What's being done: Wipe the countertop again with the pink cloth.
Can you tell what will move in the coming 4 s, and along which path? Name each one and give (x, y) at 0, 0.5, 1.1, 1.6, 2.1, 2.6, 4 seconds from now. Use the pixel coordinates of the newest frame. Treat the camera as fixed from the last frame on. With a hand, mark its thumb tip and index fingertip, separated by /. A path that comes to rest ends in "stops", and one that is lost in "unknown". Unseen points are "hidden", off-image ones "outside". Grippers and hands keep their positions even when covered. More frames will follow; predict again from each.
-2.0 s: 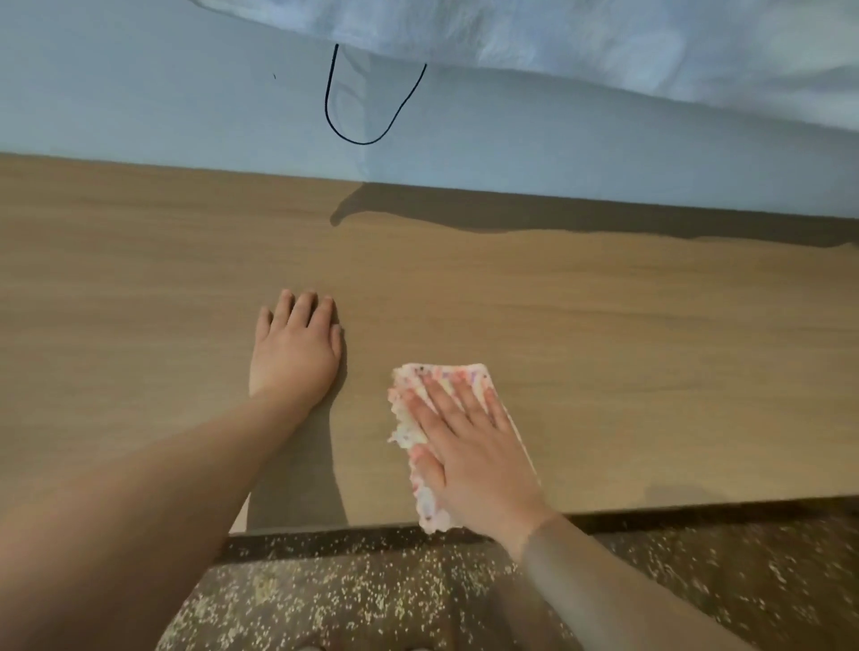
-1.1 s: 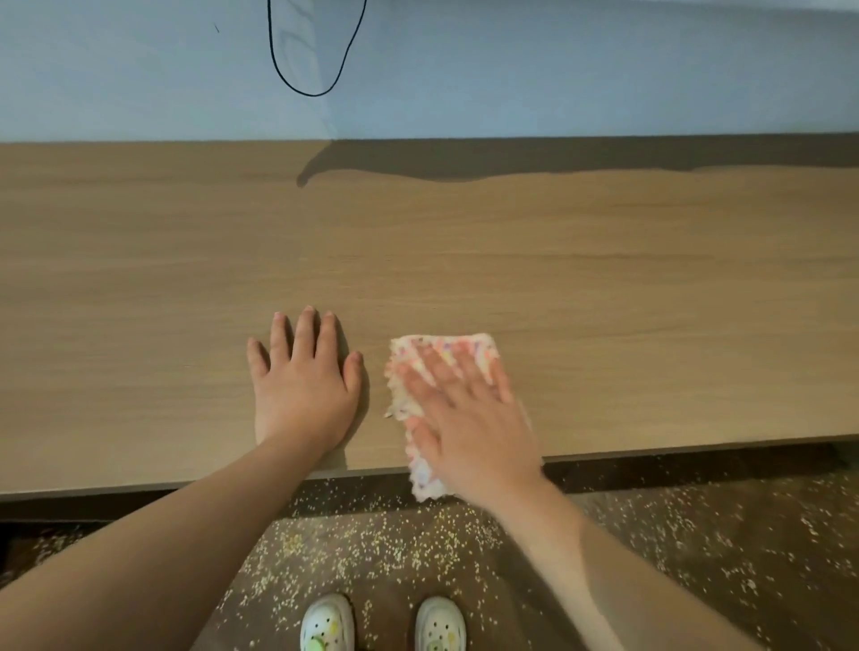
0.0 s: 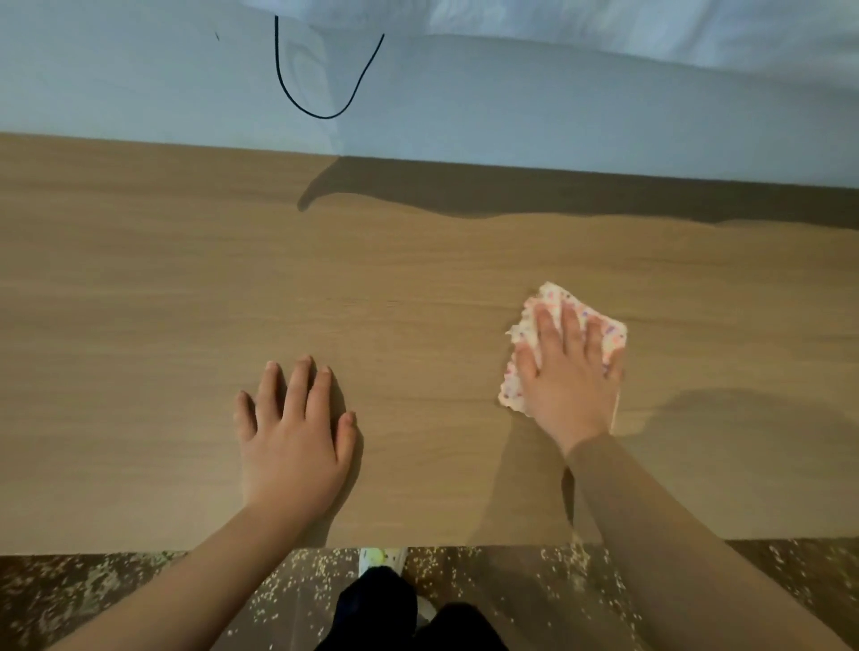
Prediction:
pink speckled cloth: (564, 360) (645, 319) (599, 282) (558, 243) (676, 222) (706, 278) (795, 462)
left hand: (345, 414)/(319, 389) (470, 319)/(417, 294) (499, 295)/(457, 265) (514, 300)/(481, 272) (518, 299)/(481, 271) (508, 301)/(482, 269) (589, 446)/(551, 386)
right hand: (524, 341)/(543, 302) (614, 302)/(625, 270) (567, 274)/(558, 238) (533, 233)/(520, 203) (650, 210)/(657, 192) (675, 265)/(689, 232) (764, 447)/(768, 391)

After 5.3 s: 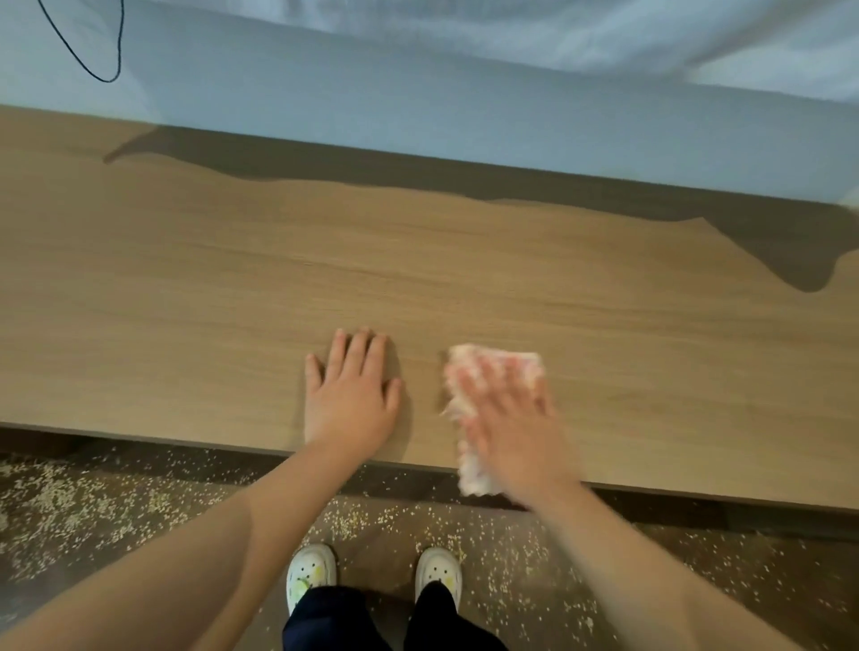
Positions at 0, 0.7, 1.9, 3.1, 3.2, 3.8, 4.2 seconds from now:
pink speckled cloth: (502, 416) (578, 409) (623, 365) (421, 223) (452, 204) (561, 297) (618, 299)
left hand: (395, 367)/(379, 322) (459, 375)/(447, 327) (441, 376)/(434, 352) (423, 307)/(412, 285) (425, 308)/(414, 283) (438, 296)/(428, 268) (511, 277)/(501, 246)
right hand: (465, 415)/(470, 361) (540, 392)/(565, 348) (593, 348)/(606, 309) (391, 220)/(382, 192) (426, 196)/(419, 177) (532, 295)/(526, 261) (589, 292)/(586, 260)

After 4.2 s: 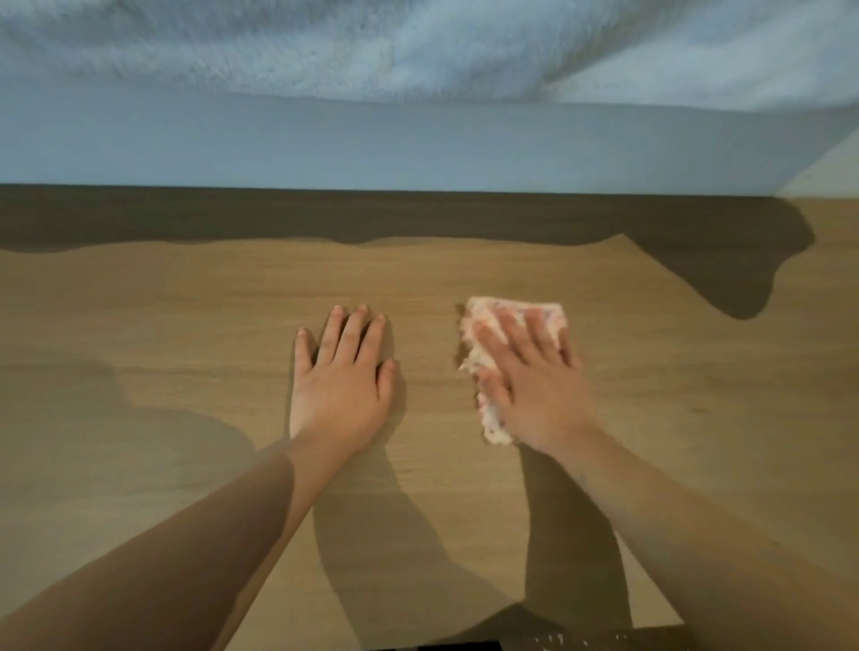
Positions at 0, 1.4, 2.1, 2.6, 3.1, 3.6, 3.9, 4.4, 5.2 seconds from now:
pink speckled cloth: (521, 366) (629, 397) (511, 548) (499, 553) (563, 591) (718, 556) (841, 444) (853, 441) (801, 512)
left hand: (388, 352)/(378, 306) (394, 367)/(382, 326) (406, 486)/(389, 436) (405, 491)/(391, 438) (425, 482)/(400, 424) (589, 460)/(535, 408) (597, 461)/(537, 409) (586, 458)/(532, 411) (592, 461)/(555, 406)
right hand: (484, 364)/(482, 315) (590, 380)/(604, 337) (466, 558)/(453, 500) (454, 560)/(449, 502) (507, 592)/(501, 504) (671, 547)/(657, 472) (803, 421)/(810, 378) (818, 417)/(831, 377) (756, 500)/(747, 436)

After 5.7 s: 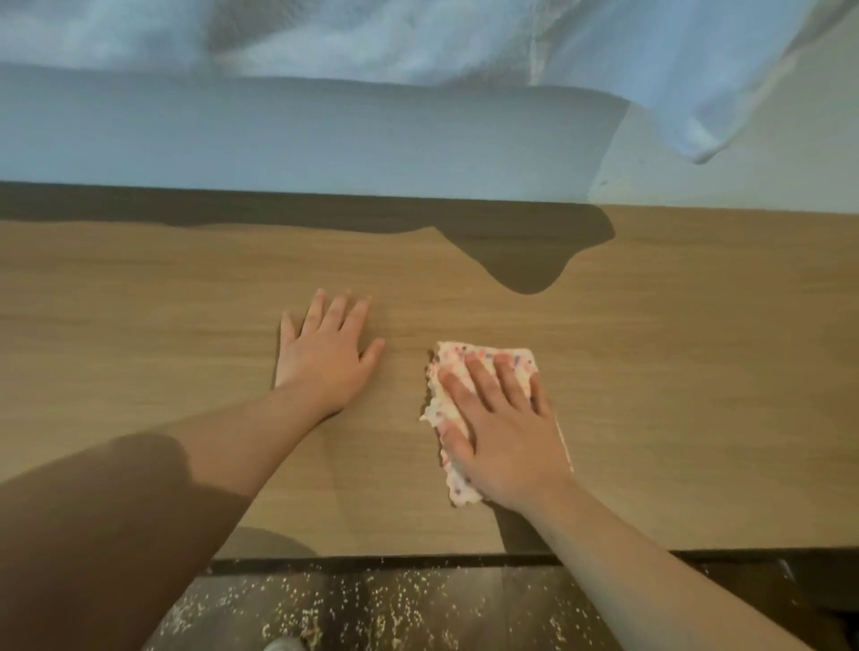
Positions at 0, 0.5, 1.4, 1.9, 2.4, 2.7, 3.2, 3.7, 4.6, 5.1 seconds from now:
pink speckled cloth: (493, 417) (480, 359) (354, 256) (471, 243) (505, 303) (620, 315) (642, 397) (702, 461) (405, 407) (460, 490)
left hand: (380, 332)/(366, 290) (372, 319)/(369, 291) (371, 331)/(361, 317) (372, 329)/(363, 312) (375, 325)/(366, 298) (378, 321)/(366, 295) (400, 370)/(391, 333) (440, 414)/(419, 365) (327, 374)/(325, 346) (385, 402)/(373, 354)
right hand: (450, 415)/(446, 354) (441, 358)/(431, 315) (321, 256)/(309, 231) (438, 243)/(441, 232) (472, 290)/(484, 259) (578, 304)/(595, 276) (598, 378)/(617, 342) (660, 432)/(683, 390) (362, 421)/(344, 379) (408, 488)/(408, 437)

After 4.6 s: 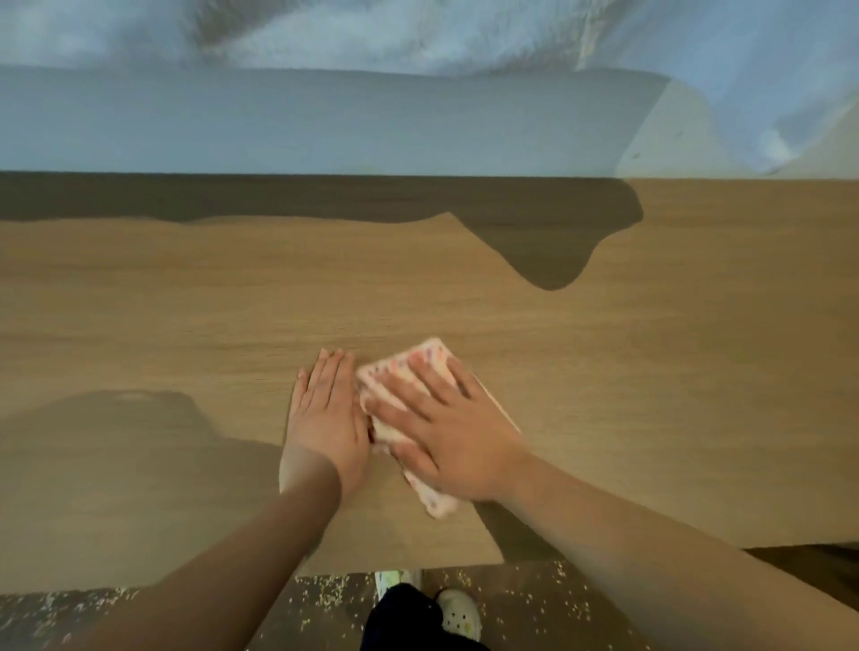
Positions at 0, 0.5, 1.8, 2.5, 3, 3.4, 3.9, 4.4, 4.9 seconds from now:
pink speckled cloth: (434, 420) (492, 501) (795, 423) (710, 435) (692, 369) (680, 397) (640, 300) (595, 218) (636, 315)
left hand: (356, 393)/(346, 354) (415, 420)/(397, 362) (620, 448)/(573, 387) (583, 384)/(551, 350) (586, 380)/(546, 338) (580, 376)/(534, 341) (572, 379)/(532, 350) stops
right hand: (393, 437)/(370, 392) (444, 504)/(438, 448) (753, 413)/(749, 361) (685, 453)/(646, 406) (666, 382)/(640, 338) (664, 417)/(622, 379) (612, 300)/(591, 267) (568, 218)/(559, 185) (603, 314)/(590, 272)

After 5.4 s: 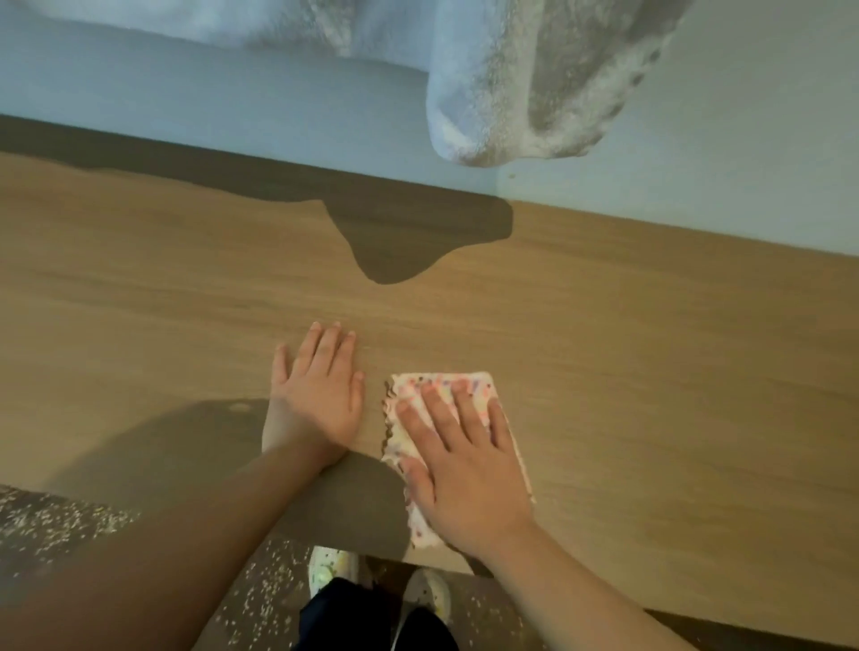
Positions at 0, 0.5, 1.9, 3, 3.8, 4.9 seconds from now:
pink speckled cloth: (454, 451) (415, 478) (728, 519) (725, 530) (671, 519) (712, 317)
left hand: (361, 367)/(348, 334) (365, 371)/(358, 325) (587, 467)/(564, 409) (583, 466)/(560, 409) (563, 413)/(527, 371) (510, 381)/(499, 350)
right hand: (408, 442)/(410, 405) (365, 463)/(377, 428) (687, 487)/(696, 427) (675, 517)/(667, 451) (621, 537)/(593, 457) (683, 300)/(694, 262)

